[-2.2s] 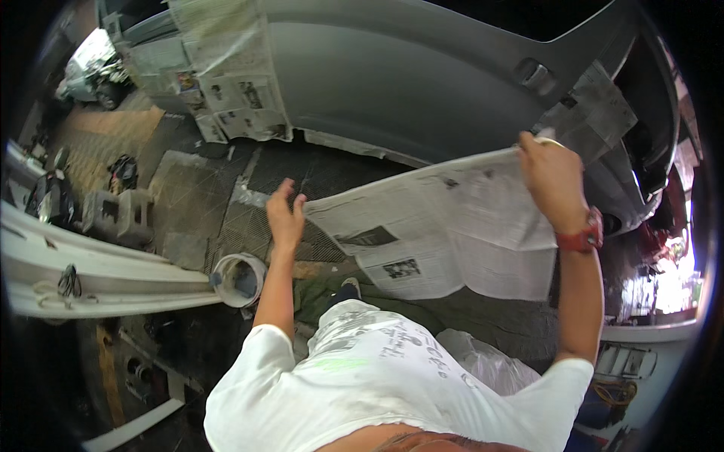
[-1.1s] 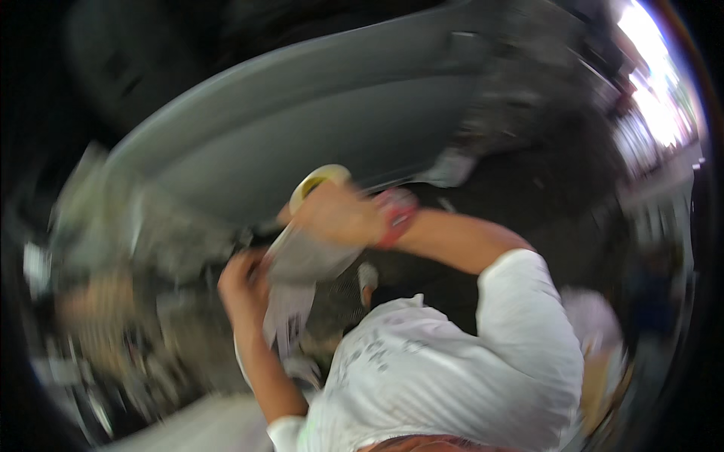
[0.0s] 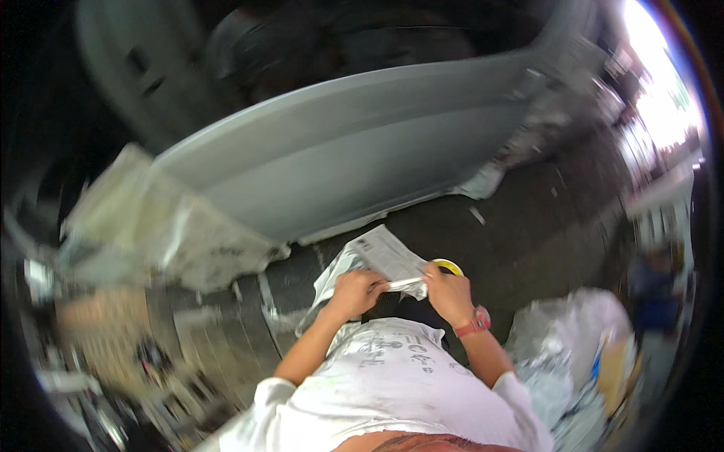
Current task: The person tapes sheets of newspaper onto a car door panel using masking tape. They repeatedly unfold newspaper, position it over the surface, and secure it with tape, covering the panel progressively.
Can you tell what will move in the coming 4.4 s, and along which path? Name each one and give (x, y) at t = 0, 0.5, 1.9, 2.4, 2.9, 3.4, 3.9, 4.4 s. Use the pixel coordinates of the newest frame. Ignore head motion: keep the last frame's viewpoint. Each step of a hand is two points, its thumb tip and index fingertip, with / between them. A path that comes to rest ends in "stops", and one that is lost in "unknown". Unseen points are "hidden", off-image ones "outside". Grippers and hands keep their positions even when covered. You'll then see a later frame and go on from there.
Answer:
large newspaper sheet with photos: (379, 258) (443, 239) (120, 178) (140, 177) (228, 225) (230, 287) (254, 293) (158, 295)
masking tape roll: (447, 270) (537, 216) (234, 73) (267, 111) (252, 147) (250, 224) (392, 340) (275, 285)
left hand: (384, 288)/(381, 284) (451, 206)/(469, 191) (116, 222)/(118, 225) (135, 223)/(131, 232) (289, 276)/(298, 292) (234, 271)/(191, 216) (187, 260)/(183, 247) (77, 282)/(76, 272)
right hand: (425, 278)/(428, 274) (555, 223)/(551, 218) (214, 99)/(231, 87) (248, 125)/(245, 113) (236, 183)/(233, 172) (233, 263)/(232, 252) (379, 328)/(401, 312) (251, 295)/(251, 293)

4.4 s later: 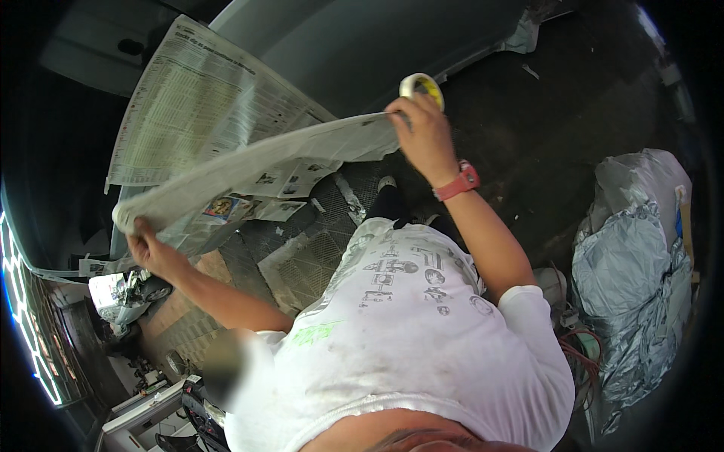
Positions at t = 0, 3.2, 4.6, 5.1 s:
large newspaper sheet with photos: (266, 162) (203, 27) (245, 15) (204, 21)
masking tape roll: (422, 93) (206, 119) stops
right hand: (393, 118)/(393, 114) (211, 100)/(199, 117) stops

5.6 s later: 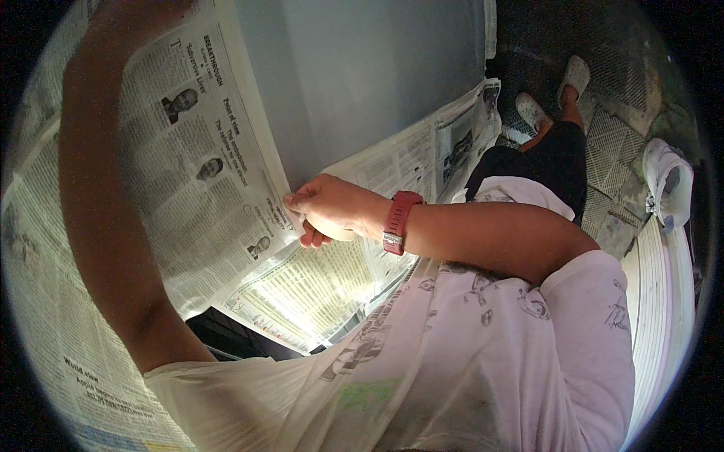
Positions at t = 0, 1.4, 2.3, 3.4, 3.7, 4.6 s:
large newspaper sheet with photos: (192, 158) (241, 87) (110, 37) (103, 17) (100, 24) (105, 16)
left hand: outside (155, 155)/(40, 141) unknown
right hand: (287, 198)/(289, 223) outside unknown

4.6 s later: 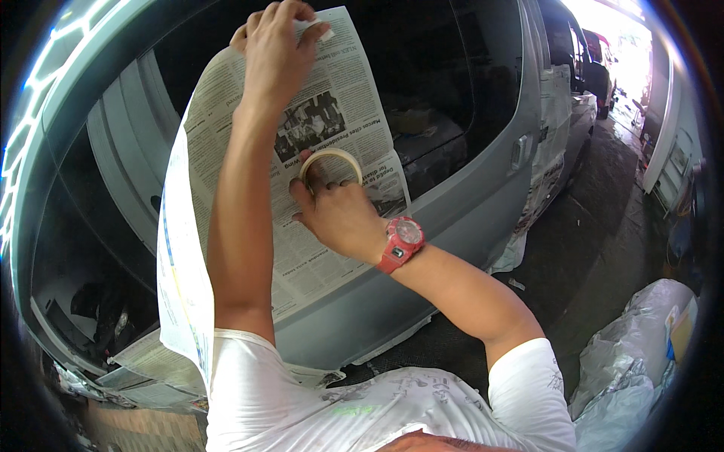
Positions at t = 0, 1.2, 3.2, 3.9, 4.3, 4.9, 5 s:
large newspaper sheet with photos: (288, 186) (290, 217) hidden (246, 201) stops
masking tape roll: (330, 175) (395, 303) (388, 370) (441, 361) (501, 370) (562, 343) (564, 341)
left hand: (324, 25)/(311, 12) (389, 286)/(384, 288) unknown
right hand: (305, 212)/(302, 185) (396, 306)/(400, 270) (383, 372)/(384, 371) (437, 369)/(449, 342) (500, 360)/(497, 358) (559, 342)/(559, 341) (564, 340)/(562, 342)

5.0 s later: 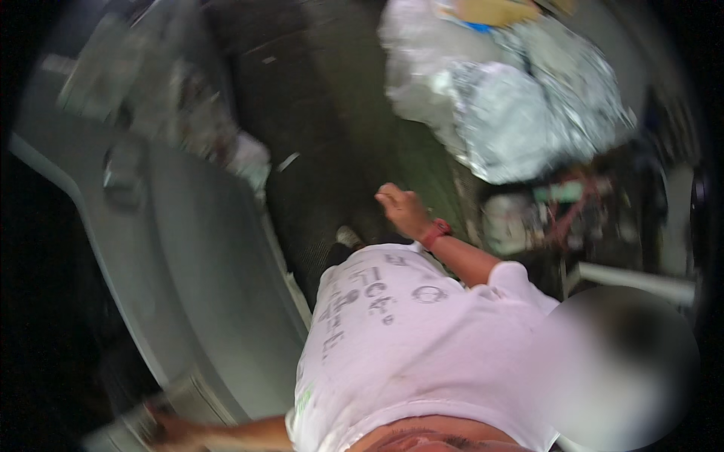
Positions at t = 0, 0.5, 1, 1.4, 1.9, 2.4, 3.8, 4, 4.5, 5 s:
masking tape roll: (381, 196) (374, 176) (441, 175) (478, 175) (506, 176) hidden (578, 60) (564, 51) (562, 48) (561, 46)
folded newspaper with colour pictures: hidden hidden hidden hidden hidden (567, 40) (568, 34) (571, 32) (576, 41) (581, 48)
left hand: (145, 409)/(144, 433) (165, 229)/(154, 174) (156, 155)/(175, 37) outside outside (371, 141)/(361, 137) (414, 126)/(398, 128) (457, 75)/(447, 67) (469, 77)/(460, 69) (459, 93)/(448, 84)
right hand: (380, 195)/(381, 194) (370, 183)/(373, 183) (474, 260)/(474, 266) (471, 201)/(471, 206) (501, 171)/(502, 175) (508, 143)/(508, 147) (567, 53)/(569, 53) (559, 44)/(560, 48) (590, 33)/(589, 28) (544, 46)/(554, 36)

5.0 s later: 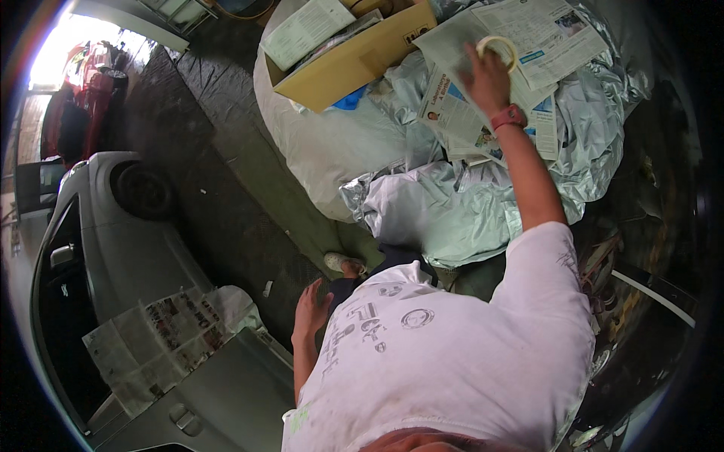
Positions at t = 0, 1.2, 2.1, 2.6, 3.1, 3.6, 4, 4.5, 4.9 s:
masking tape roll: (496, 54) hidden (250, 359) (264, 285) (297, 258) (239, 299) (251, 243) (176, 257) (140, 228)
text-filled newspaper sheet: (452, 51) (329, 195) (232, 349) (240, 345) (237, 352) (240, 321) (272, 322) (209, 308) (194, 288)
left hand: (330, 295)/(319, 279) (333, 280)/(295, 245) (242, 369)/(245, 346) (234, 386)/(240, 379) (221, 371)/(223, 360) (256, 337)/(245, 331) (225, 329)/(217, 325) (161, 332)/(154, 324) (138, 339)/(133, 332)
right hand: (463, 71)/(474, 41) (348, 175)/(357, 176) (234, 357)/(240, 356) (246, 284)/(252, 279) (282, 263)/(286, 251) (233, 314)/(235, 299) (260, 268)/(255, 259) (182, 275)/(186, 262) (145, 250)/(148, 234)

